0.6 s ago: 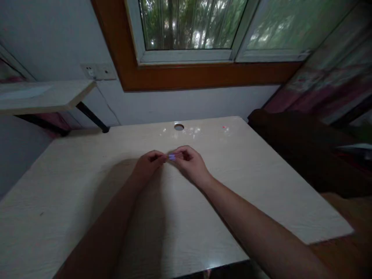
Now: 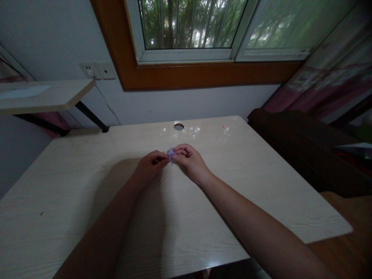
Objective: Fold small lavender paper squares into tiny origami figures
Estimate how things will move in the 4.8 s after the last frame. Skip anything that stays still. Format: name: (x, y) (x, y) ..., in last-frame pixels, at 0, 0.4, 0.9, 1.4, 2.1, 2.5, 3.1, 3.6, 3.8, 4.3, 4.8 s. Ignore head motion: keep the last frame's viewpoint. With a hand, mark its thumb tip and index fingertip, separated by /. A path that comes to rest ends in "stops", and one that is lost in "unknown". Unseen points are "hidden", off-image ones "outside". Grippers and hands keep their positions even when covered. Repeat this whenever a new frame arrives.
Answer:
left hand: (170, 161)/(169, 161) (168, 159)/(167, 159) (167, 155)/(166, 152) (166, 157)/(162, 148) (169, 159)/(165, 149) (169, 159)/(164, 149) (170, 160)/(166, 150) (169, 159)/(169, 160) stops
right hand: (173, 157)/(175, 151) (172, 158)/(175, 153) (171, 158)/(175, 155) (171, 158)/(174, 155) (170, 159)/(174, 154) (170, 159)/(173, 155) (171, 159)/(174, 154) (172, 158)/(174, 153) (172, 158)/(173, 154) (172, 158)/(172, 156) (171, 160)/(171, 158)

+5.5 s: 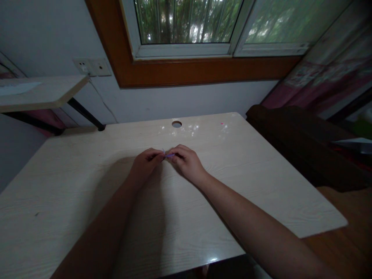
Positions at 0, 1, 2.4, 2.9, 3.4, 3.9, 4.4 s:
left hand: (164, 155)/(165, 156) (167, 157)/(164, 155) (165, 156)/(160, 152) (166, 155)/(164, 154) (165, 155)/(162, 154) (163, 154)/(159, 148) (163, 156)/(159, 151)

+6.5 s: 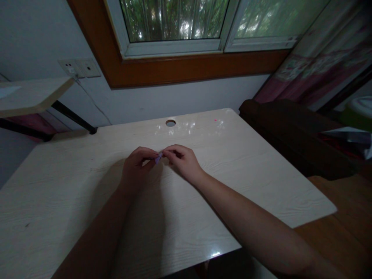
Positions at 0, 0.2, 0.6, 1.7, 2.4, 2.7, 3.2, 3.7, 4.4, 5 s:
left hand: (157, 160)/(157, 157) (157, 159)/(159, 158) (158, 160)/(161, 160) (156, 159)/(159, 157) (162, 162)/(161, 160) (161, 161)/(158, 158) (160, 160)/(157, 158) (158, 155)/(159, 157) (162, 159)/(157, 152) (161, 158)/(155, 149)
right hand: (165, 153)/(162, 154) (165, 153)/(165, 148) (163, 156)/(165, 145) (163, 160)/(161, 148) (163, 157)/(162, 155) (163, 157)/(161, 156) (162, 160)/(162, 156) (163, 159)/(164, 154) (162, 159)/(166, 150) (163, 156)/(166, 151)

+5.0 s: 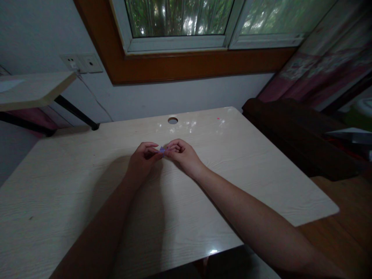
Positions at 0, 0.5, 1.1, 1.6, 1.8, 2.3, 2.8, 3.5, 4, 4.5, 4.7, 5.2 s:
right hand: (165, 153)/(168, 148) (166, 152)/(167, 148) (164, 152)/(167, 148) (166, 151)/(166, 151) (166, 150)/(167, 149) (164, 156)/(162, 152) (165, 153)/(164, 151) (164, 153)/(166, 147) (166, 151)/(168, 144) (166, 150)/(165, 150) stops

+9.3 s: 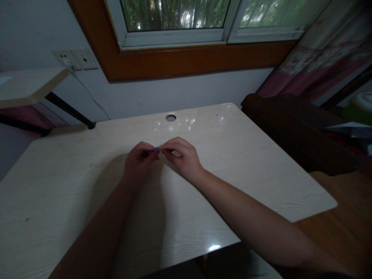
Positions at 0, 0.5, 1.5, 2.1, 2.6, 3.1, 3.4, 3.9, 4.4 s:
right hand: (164, 151)/(159, 150) (163, 151)/(160, 151) (162, 152)/(165, 144) (163, 151)/(161, 151) stops

